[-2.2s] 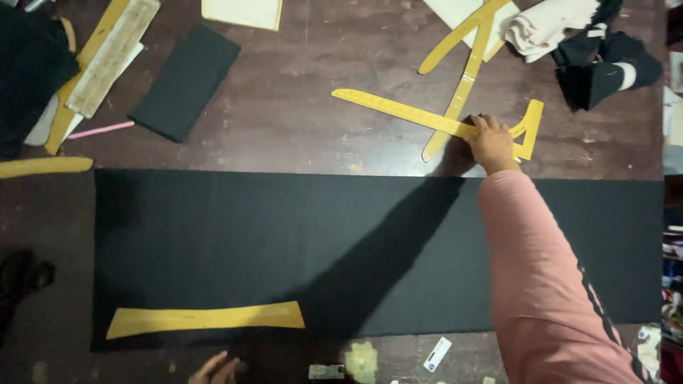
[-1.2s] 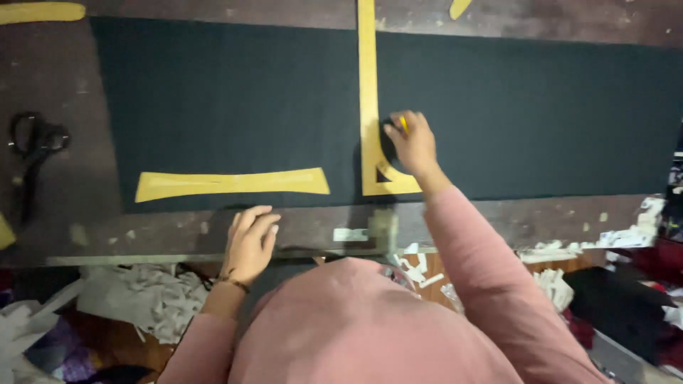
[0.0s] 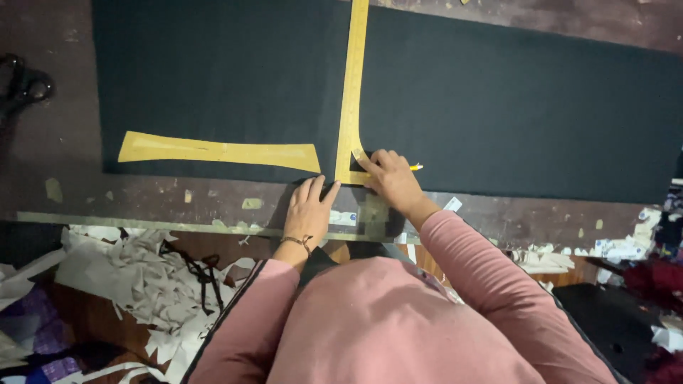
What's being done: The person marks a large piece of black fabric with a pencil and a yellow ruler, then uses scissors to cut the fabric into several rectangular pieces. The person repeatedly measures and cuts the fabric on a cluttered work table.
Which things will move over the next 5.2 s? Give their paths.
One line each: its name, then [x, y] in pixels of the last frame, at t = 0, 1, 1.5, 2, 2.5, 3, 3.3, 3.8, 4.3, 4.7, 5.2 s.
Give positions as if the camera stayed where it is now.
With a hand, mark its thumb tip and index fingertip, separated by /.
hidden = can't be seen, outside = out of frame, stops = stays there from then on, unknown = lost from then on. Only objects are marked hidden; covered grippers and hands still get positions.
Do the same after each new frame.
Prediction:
yellow pencil: [412, 167] [431, 176] [432, 174] [432, 173] [432, 171] [432, 169] [431, 168] [428, 143] [340, 143] [333, 152] [343, 54]
left hand: [322, 204]/[337, 185] [328, 205]/[338, 186] [327, 207]/[338, 187] [329, 206]/[337, 187] [328, 207]/[337, 188] [327, 206]/[336, 187] [332, 202]/[341, 186] [356, 195]/[354, 179] [358, 197]/[353, 175] [357, 199]/[352, 183] [347, 195]/[343, 186]
right hand: [367, 185]/[361, 163] [384, 187]/[389, 174] [387, 182]/[384, 169] [387, 182]/[383, 169] [387, 183]/[383, 170] [387, 183]/[383, 170] [387, 183]/[381, 169] [417, 136]/[424, 133] [337, 142]/[336, 130] [328, 159]/[327, 148] [341, 61]/[339, 50]

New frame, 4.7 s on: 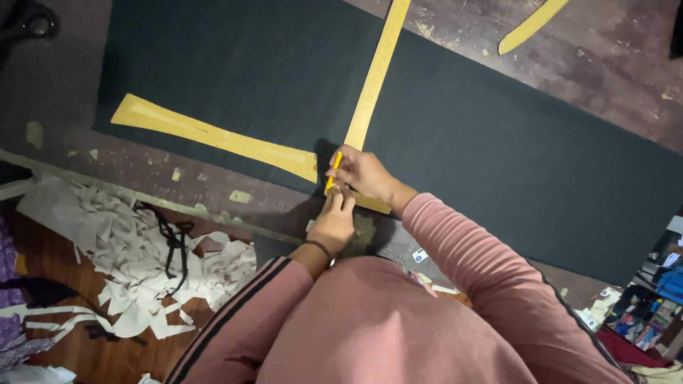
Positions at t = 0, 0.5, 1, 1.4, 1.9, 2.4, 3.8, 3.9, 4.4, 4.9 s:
yellow L-shaped ruler: [361, 119] [358, 125] [360, 122] [363, 120] [438, 84] [442, 89] stops
yellow pencil: [334, 171] [369, 81] outside [426, 196] [510, 172] [479, 136] stops
black-handled scissors: [19, 26] [19, 26] [19, 26] [19, 26] [19, 26] [19, 26] [316, 232] [315, 229] [311, 230] [315, 217]
left hand: [346, 217]/[345, 200] [338, 212]/[335, 202] [347, 212]/[351, 191] [328, 204]/[337, 192] [301, 211]/[308, 193] [44, 68]/outside [303, 186]/[325, 163] [302, 186]/[323, 163] [303, 186]/[324, 170] [303, 185]/[325, 170]
right hand: [327, 175]/[329, 164] [365, 83]/[367, 72] outside [382, 214]/[383, 191] [457, 172]/[465, 149] [381, 162]/[382, 143] [298, 257]/[300, 266] [300, 249]/[303, 259] [296, 249]/[303, 263] [297, 236]/[302, 252]

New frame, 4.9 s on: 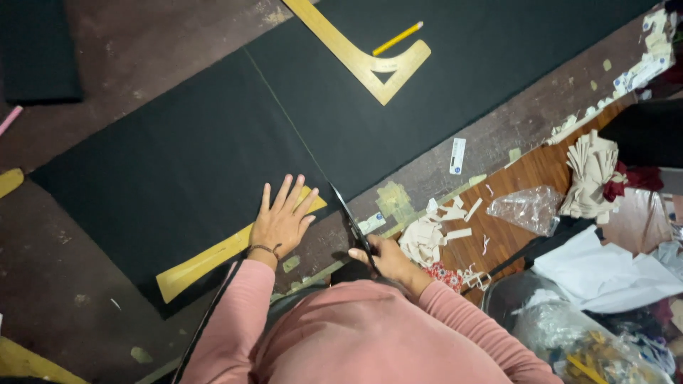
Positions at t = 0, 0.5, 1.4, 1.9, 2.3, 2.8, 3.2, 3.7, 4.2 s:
black-handled scissors: [352, 222] [345, 205] [326, 177] [313, 161] [304, 145] [286, 122] [271, 103] [243, 71] [290, 123]
yellow flared pattern template: [239, 241] [239, 241] [239, 241] [239, 241] [239, 241] [239, 241] [239, 241] [239, 241] [223, 251]
left hand: [314, 216]/[317, 190] [314, 217]/[318, 190] [311, 216]/[312, 186] [309, 215]/[309, 185] [307, 212]/[307, 183] [307, 212]/[307, 183] [305, 212]/[305, 183] [304, 210]/[302, 180] [281, 231]/[275, 207]
right hand: [348, 254]/[364, 259] [338, 233]/[353, 239] [320, 204]/[339, 213] [309, 190]/[327, 200] [302, 174]/[319, 185] [285, 152]/[306, 166] [271, 134]/[295, 149] [252, 104]/[279, 124] [303, 158]/[335, 161]

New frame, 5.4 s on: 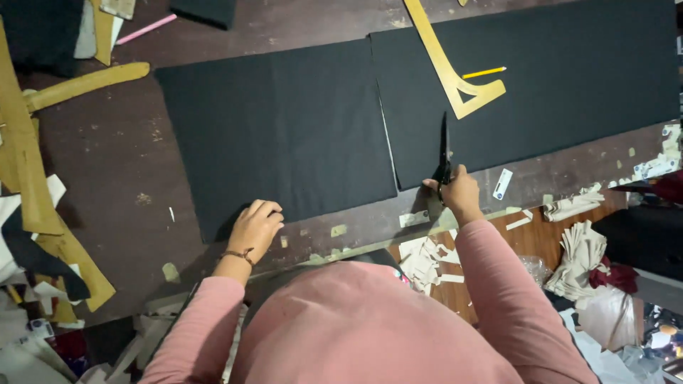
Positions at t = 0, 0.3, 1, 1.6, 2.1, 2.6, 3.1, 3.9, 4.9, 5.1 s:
black-handled scissors: [446, 158] [439, 163] [439, 163] [446, 157] [442, 206] [419, 223] [416, 223] [393, 227] [345, 236] [335, 235]
black fabric piece: [283, 137] [287, 137] [278, 130] [272, 143] [272, 143] [279, 145] [278, 146] [268, 144] [270, 144] [274, 144]
left hand: [280, 225]/[279, 222] [285, 224]/[281, 224] [266, 159]/[260, 148] [295, 236]/[281, 229] [374, 229]/[366, 228] [378, 220]/[368, 228] [379, 221]/[369, 229] stops
right hand: [425, 184]/[453, 180] [403, 197]/[407, 187] [383, 125]/[390, 124] [431, 189]/[453, 181] [469, 217]/[461, 207] [439, 227]/[447, 219] [436, 230]/[444, 220] [410, 234]/[421, 222] [364, 239]/[379, 228] [358, 241]/[374, 229]

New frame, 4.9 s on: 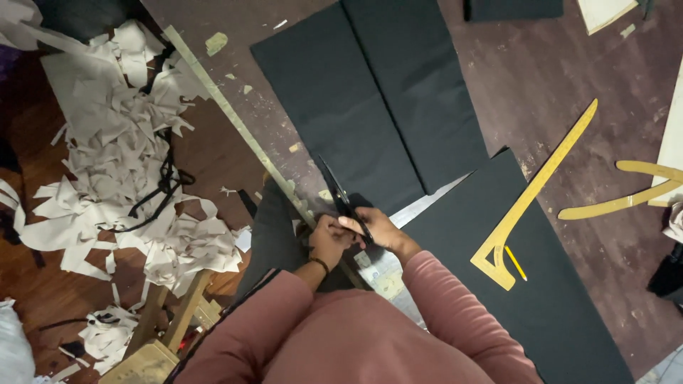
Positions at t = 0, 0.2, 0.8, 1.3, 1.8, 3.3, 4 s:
black-handled scissors: [341, 197] [337, 188] [324, 165] [311, 141] [300, 117] [446, 227] [456, 244]
left hand: [348, 234]/[339, 227] [348, 235]/[340, 228] [352, 232]/[339, 228] [344, 230]/[337, 229] [354, 235]/[341, 230] [147, 199]/[138, 178] [298, 135]/[321, 119]
right hand: [338, 220]/[353, 231] [334, 216]/[349, 227] [320, 190]/[337, 201] [307, 166]/[325, 180] [293, 144]/[312, 157] [426, 250]/[447, 260] [458, 133]/[458, 136]

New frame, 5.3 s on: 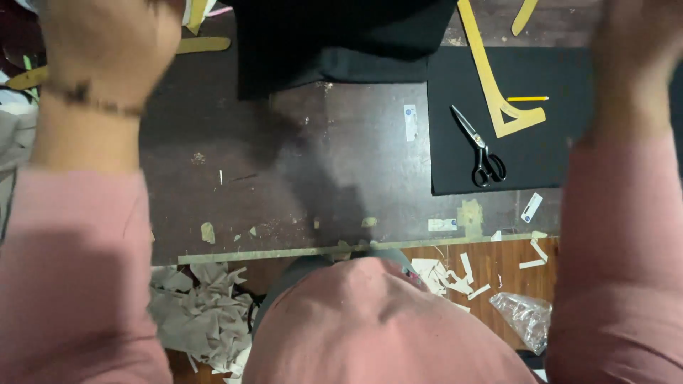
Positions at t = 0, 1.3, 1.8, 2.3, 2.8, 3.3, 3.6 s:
yellow flared pattern template: [115, 83] [115, 83] [115, 83] [115, 83] [115, 83] [105, 41] [101, 46]
black fabric piece: [339, 43] [329, 121] [327, 120] [328, 114] stops
left hand: [152, 37]/[175, 17] [243, 177]/[230, 179] [243, 188]/[233, 189] [242, 182]/[233, 186] [246, 187]/[230, 190] [145, 141]/[124, 130] [126, 143]/[92, 124]
right hand: [651, 4]/[642, 11] [419, 185]/[426, 191] [416, 183]/[425, 188] [415, 180]/[424, 188] [415, 182]/[428, 184] [409, 188]/[414, 184] [394, 178]/[401, 175]

